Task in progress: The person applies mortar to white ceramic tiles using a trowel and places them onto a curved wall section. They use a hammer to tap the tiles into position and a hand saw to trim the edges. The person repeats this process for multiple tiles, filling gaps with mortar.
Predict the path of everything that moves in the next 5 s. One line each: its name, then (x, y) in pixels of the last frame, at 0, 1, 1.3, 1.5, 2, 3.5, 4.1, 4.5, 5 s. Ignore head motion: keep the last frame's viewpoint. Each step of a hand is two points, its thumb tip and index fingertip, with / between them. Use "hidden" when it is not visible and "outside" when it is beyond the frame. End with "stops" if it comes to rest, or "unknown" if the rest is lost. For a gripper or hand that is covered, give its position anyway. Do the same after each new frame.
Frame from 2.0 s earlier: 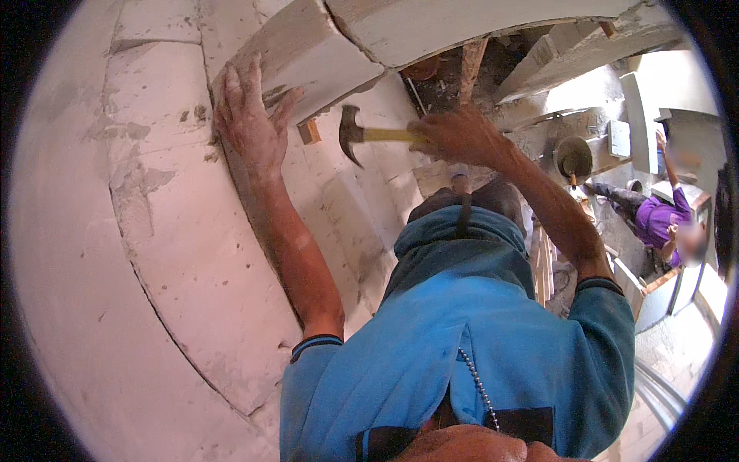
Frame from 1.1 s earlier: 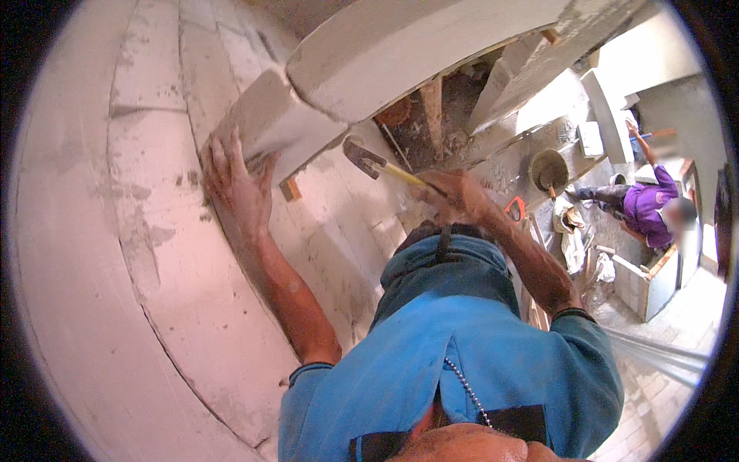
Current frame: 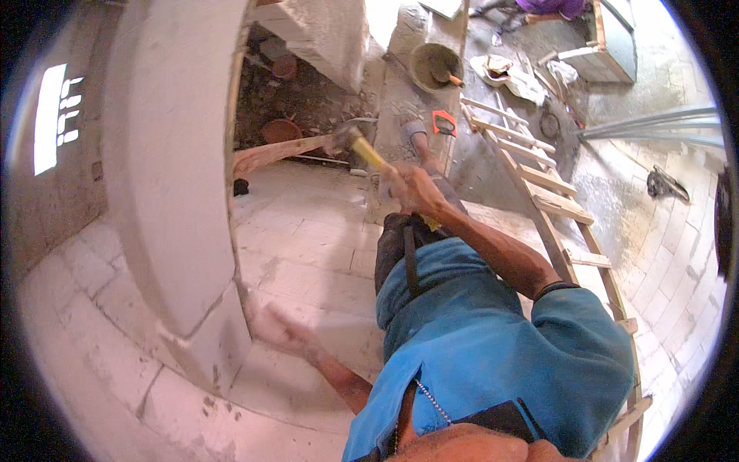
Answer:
claw hammer with yellow handle: (374, 158) (428, 73) (428, 73) (428, 73) (428, 73) hidden hidden hidden hidden
round mortar bucket: (434, 67) (434, 67) (434, 67) (434, 67) (435, 67) (321, 162) (291, 265) (294, 287) (306, 282)
trowel with orange handle: (447, 76) (447, 76) hidden hidden hidden (387, 136) (159, 367) (200, 401) (204, 393)
left hand: (274, 304)/(250, 301) (404, 105)/(404, 105) (425, 89)/(427, 90) (421, 83)/(421, 83) (421, 73)/(408, 60) (349, 199)/(338, 188) (348, 231)/(324, 234) (354, 247)/(323, 253) (347, 242)/(329, 237)
right hand: (387, 172)/(388, 188) (434, 122)/(436, 121) (452, 76)/(456, 76) (449, 71)/(452, 72) (447, 62)/(449, 61) (424, 117)/(420, 118) (175, 366)/(176, 347) (222, 401)/(211, 386) (228, 382)/(208, 381)

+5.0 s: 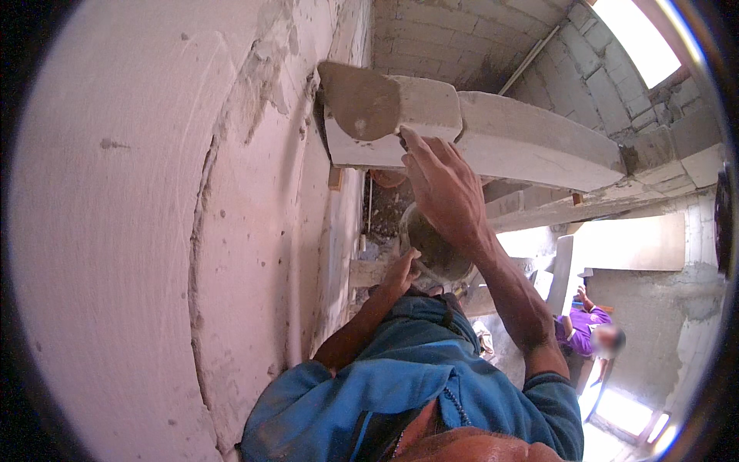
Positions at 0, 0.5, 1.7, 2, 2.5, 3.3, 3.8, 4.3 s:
round mortar bucket: (434, 243) (428, 232) (420, 233) (439, 241) (444, 238) (471, 227) (473, 229) (437, 232)
trowel with orange handle: (381, 118) (414, 127) (417, 144) (346, 123) (333, 135) (459, 248) (447, 266) (486, 154)
left hand: (420, 264)/(416, 248) (414, 244)/(401, 233) (416, 246)/(402, 234) (416, 247)/(404, 233) (419, 244)/(407, 232) (420, 249)/(412, 234) (422, 247)/(417, 235) (418, 247)/(412, 226)
right hand: (411, 167)/(408, 136) (441, 176)/(441, 145) (428, 209)/(432, 170) (369, 180)/(366, 138) (368, 185)/(359, 143) (471, 271)/(471, 268) (467, 272)/(463, 278) (512, 232)/(493, 212)

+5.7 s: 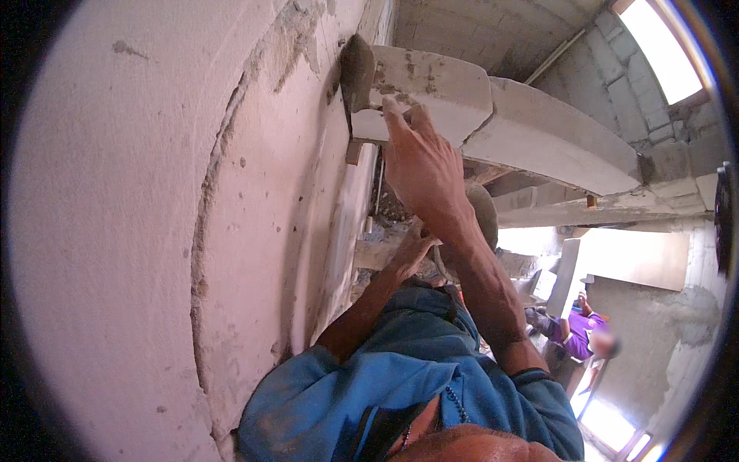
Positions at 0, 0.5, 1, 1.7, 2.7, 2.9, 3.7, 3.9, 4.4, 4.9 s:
trowel with orange handle: (364, 92) (363, 85) (380, 82) (501, 243) (583, 170) (556, 153) (530, 121) (537, 115) (519, 119) (535, 129)
right hand: (399, 149)/(398, 102) (394, 136)/(394, 93) (397, 143)/(400, 102) (494, 265)/(499, 269) (601, 216)/(580, 211) (564, 190)/(554, 184) (554, 179)/(555, 144) (553, 177)/(556, 140) (541, 173)/(540, 143) (520, 179)/(536, 158)

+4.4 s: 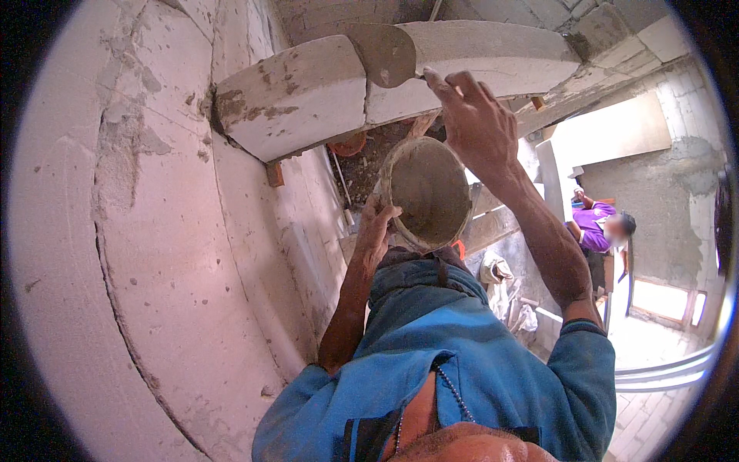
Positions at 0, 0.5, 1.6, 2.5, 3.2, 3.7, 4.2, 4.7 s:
round mortar bucket: (426, 194) (422, 191) (421, 195) (407, 195) (397, 226) (397, 222) (399, 219) (414, 206)
trowel with orange handle: (398, 65) (424, 66) (450, 68) (510, 109) (324, 187) (346, 169) (399, 160) (440, 190)
left hand: (397, 209)/(391, 198) (395, 207)/(388, 193) (391, 210)/(386, 195) (382, 212)/(377, 204) (384, 251)/(373, 237) (381, 245)/(375, 246) (385, 247)/(376, 239) (391, 220)/(386, 216)
right hand: (451, 106)/(432, 77) (432, 122)/(440, 93) (462, 126)/(465, 95) (509, 157)/(515, 137) (349, 182)/(357, 186) (378, 160)/(377, 161) (435, 154)/(433, 155) (476, 210)/(475, 196)

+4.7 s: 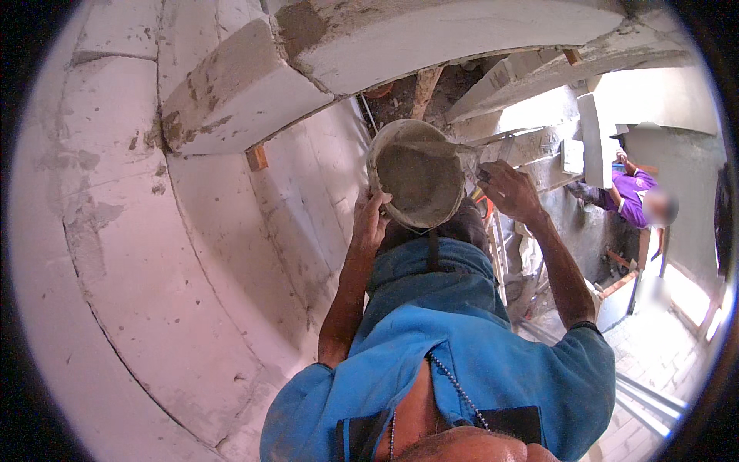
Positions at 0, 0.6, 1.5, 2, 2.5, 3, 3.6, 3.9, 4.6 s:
claw hammer with yellow handle: hidden hidden (477, 198) (477, 190) (492, 192) (399, 191) (367, 130) (364, 138) (370, 143)
round mortar bucket: (416, 174) (419, 169) (523, 178) (524, 175) stops
trowel with orange handle: (453, 151) (453, 162) hidden hidden (518, 184) stops
left hand: (387, 192)/(383, 186) (378, 183)/(380, 173) (523, 163)/(521, 164) (502, 166)/(501, 169) (482, 136)/(472, 133) (257, 112)/(222, 32) (266, 111)/(237, 33) (264, 112)/(232, 35) (236, 100)/(185, 38)
right hand: (484, 186)/(485, 168) (475, 192)/(474, 178) (465, 214)/(464, 217) (471, 195)/(476, 197) (492, 205)/(492, 201) (424, 193)/(414, 177) (397, 141)/(394, 128) (386, 138)/(381, 124) (400, 153)/(403, 137)

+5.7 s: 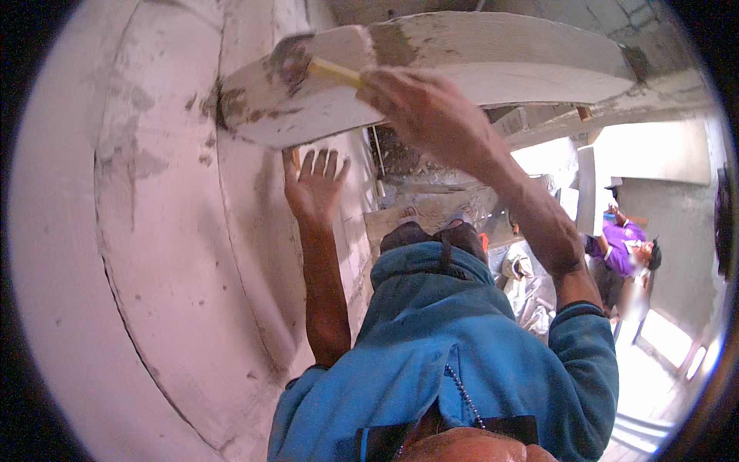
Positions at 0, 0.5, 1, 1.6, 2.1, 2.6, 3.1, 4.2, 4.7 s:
claw hammer with yellow handle: (337, 74) (450, 218) (478, 223) (477, 223) (477, 223) (477, 223) (477, 223) hidden hidden
hand saw with orange handle: (484, 240) (484, 240) (484, 240) (483, 237) (482, 247) (490, 257) (500, 239) (456, 166) (444, 165)
left hand: (294, 161)/(314, 149) (380, 237)/(372, 239) (377, 230)/(360, 230) (391, 228)/(375, 234) (391, 230)/(377, 227) (389, 223)/(376, 222) (443, 226)/(432, 206) (323, 77)/(296, 51) (315, 84)/(288, 61)
right hand: (381, 116)/(368, 98) (442, 234)/(444, 235) (473, 221)/(471, 229) (476, 246)/(482, 242) (468, 256)/(474, 251) (478, 285)/(485, 280) (512, 276)/(517, 281) (515, 216)/(509, 244) (506, 211)/(501, 240)

